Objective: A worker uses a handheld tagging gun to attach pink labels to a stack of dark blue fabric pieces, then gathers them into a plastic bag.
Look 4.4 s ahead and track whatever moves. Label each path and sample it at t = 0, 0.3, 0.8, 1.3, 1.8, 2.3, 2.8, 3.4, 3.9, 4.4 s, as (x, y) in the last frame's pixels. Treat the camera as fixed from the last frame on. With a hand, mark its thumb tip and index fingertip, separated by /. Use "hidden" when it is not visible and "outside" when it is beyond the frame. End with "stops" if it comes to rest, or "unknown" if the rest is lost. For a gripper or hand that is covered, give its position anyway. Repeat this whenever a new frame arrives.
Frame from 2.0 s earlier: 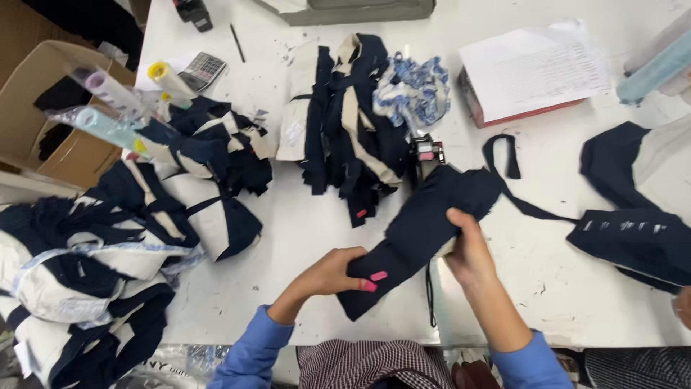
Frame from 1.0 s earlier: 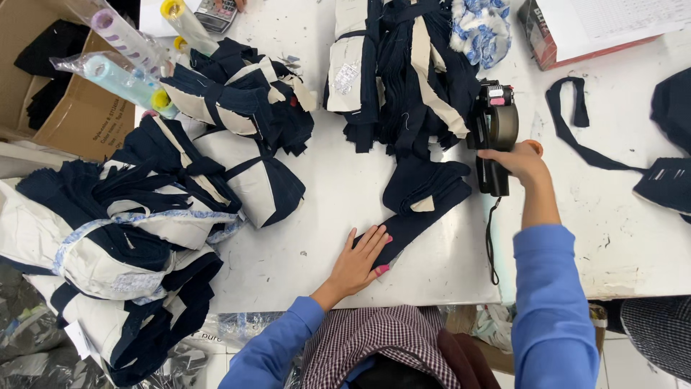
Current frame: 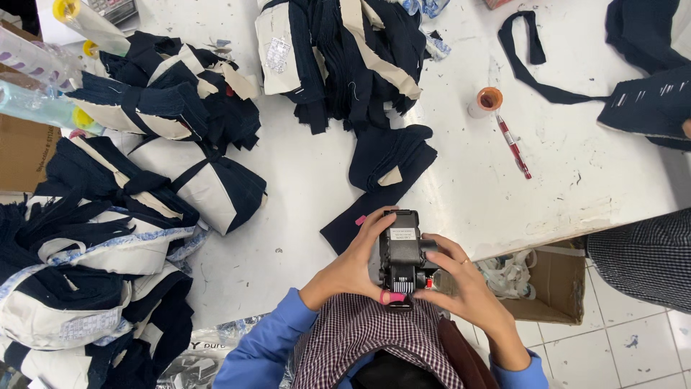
left hand: (399, 308)/(396, 221) (381, 295)/(379, 274) (379, 278)/(383, 280) (381, 277)/(380, 282) (381, 272)/(375, 286) (380, 283)/(381, 269) (384, 284)/(382, 273) (377, 280)/(382, 278) (374, 276)/(382, 283) (379, 276)/(380, 285)
right hand: (420, 301)/(425, 258) (427, 287)/(427, 261) stops

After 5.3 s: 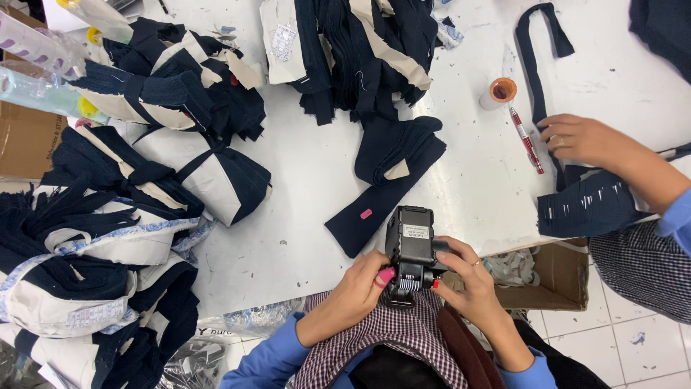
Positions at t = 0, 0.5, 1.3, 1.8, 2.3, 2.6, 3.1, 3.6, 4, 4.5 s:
black handheld label gun: (412, 253) (412, 253) (447, 234) (456, 255) (411, 257) (434, 268) (422, 257) (428, 259) (420, 253) (422, 256)
left hand: (388, 277)/(390, 275) (380, 275)/(384, 279) (369, 246)/(364, 209) (367, 254)/(363, 237) (354, 244)/(356, 238) (365, 242)/(358, 242) (333, 222)/(327, 208) (332, 227)/(337, 224) (370, 257)/(361, 243) (370, 252)/(359, 247)
right hand: (431, 283)/(440, 260) (430, 282)/(439, 259) (459, 282)/(467, 276) (468, 295)/(472, 277) (426, 293)/(442, 291) (452, 307)/(456, 293) (439, 294)/(455, 289) (446, 297)/(455, 290) (440, 292)/(450, 287) (445, 294)/(455, 288)

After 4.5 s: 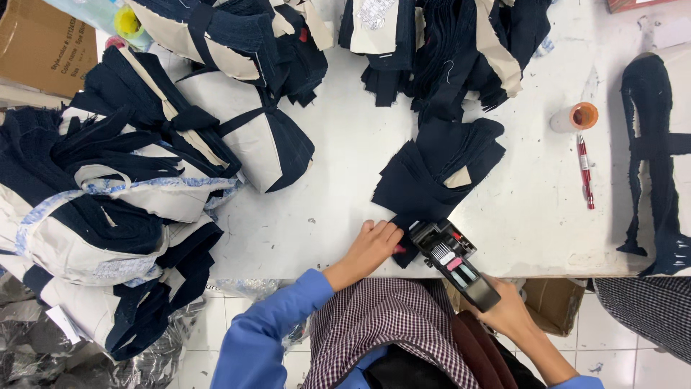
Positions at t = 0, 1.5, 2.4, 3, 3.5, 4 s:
left hand: (406, 250)/(396, 242) (404, 243)/(394, 247) (393, 245)/(391, 250) (378, 224)/(385, 221) (385, 230)/(386, 225) (381, 221)/(383, 215)
right hand: (470, 306)/(481, 304) (469, 309)/(484, 310) (474, 309)/(485, 306) (470, 310)/(475, 291) (471, 305)/(477, 291) unknown

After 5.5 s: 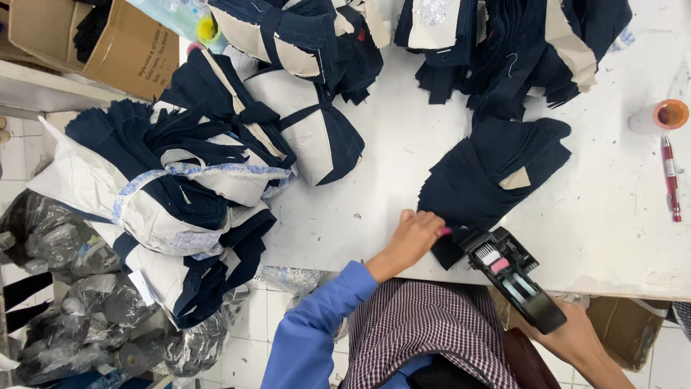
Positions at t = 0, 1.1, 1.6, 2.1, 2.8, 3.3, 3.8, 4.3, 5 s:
black handheld label gun: (510, 276) (509, 274) (507, 276) (511, 278) (501, 269) (496, 273) (507, 281) (509, 281) (499, 273)
left hand: (441, 229)/(436, 234) (438, 226)/(435, 232) (443, 240)/(439, 241) (439, 230)/(437, 235) (429, 221)/(438, 221) (437, 225)/(440, 216) (446, 237)/(436, 237) (438, 235)/(438, 237) (430, 222)/(431, 212)
right hand: (520, 322)/(534, 320) (515, 321)/(535, 325) (516, 318)/(526, 318) (512, 324)/(539, 332) (507, 318)/(527, 323) (500, 314)/(515, 314) (511, 326)/(530, 331) (513, 326)/(528, 332) (503, 319)/(521, 323)

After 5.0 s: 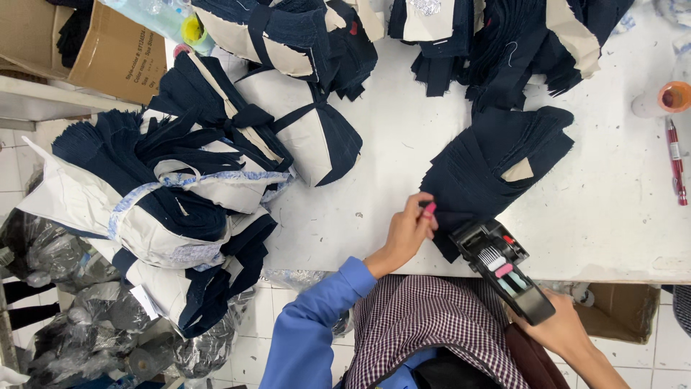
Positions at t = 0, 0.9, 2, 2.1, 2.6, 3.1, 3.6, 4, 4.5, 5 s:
black handheld label gun: (503, 269) (521, 280) (506, 271) (513, 279) (524, 282) (524, 286) (489, 261) (609, 237) (633, 237) (633, 237)
left hand: (432, 222)/(432, 211) (436, 222)/(436, 214) (436, 239)/(437, 243) (438, 238)/(436, 244) (443, 240)/(439, 243) (439, 233)/(441, 245) (442, 206)/(444, 204) (453, 190)/(450, 180) (506, 142)/(509, 122) (488, 151)/(477, 132)
right hand: (509, 315)/(527, 319) (533, 331)/(542, 322) (519, 319)/(529, 315) (519, 323)/(531, 320) (532, 331)/(542, 326) (531, 333)/(541, 324) (504, 309)/(516, 309) (593, 287)/(597, 295) (555, 205)/(558, 202) (520, 138)/(537, 151)

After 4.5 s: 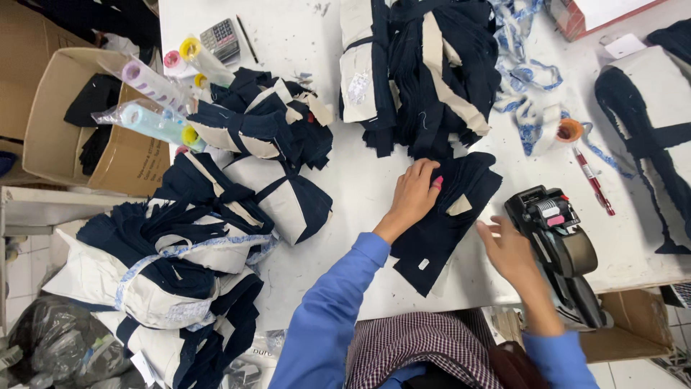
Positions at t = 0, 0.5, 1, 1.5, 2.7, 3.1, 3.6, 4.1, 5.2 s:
stack of dark blue fabric strips: (445, 216) (439, 220) (436, 220) (435, 214) (446, 188) (439, 231) (412, 251) (412, 260) (426, 253)
left hand: (437, 186)/(436, 171) (430, 196)/(420, 182) (421, 203)/(409, 188) (412, 208)/(396, 194) (425, 249)/(422, 184) (390, 261)/(393, 224) (389, 272)/(393, 235) (371, 284)/(367, 247) (377, 263)/(353, 257)
right hand: (486, 230)/(495, 228) (452, 182)/(473, 190) (439, 176)/(458, 181) (437, 192)/(454, 185) (449, 194)/(482, 162) (471, 245)/(490, 201) (424, 283)/(411, 234) (453, 277)/(429, 243) (478, 239)/(462, 218)

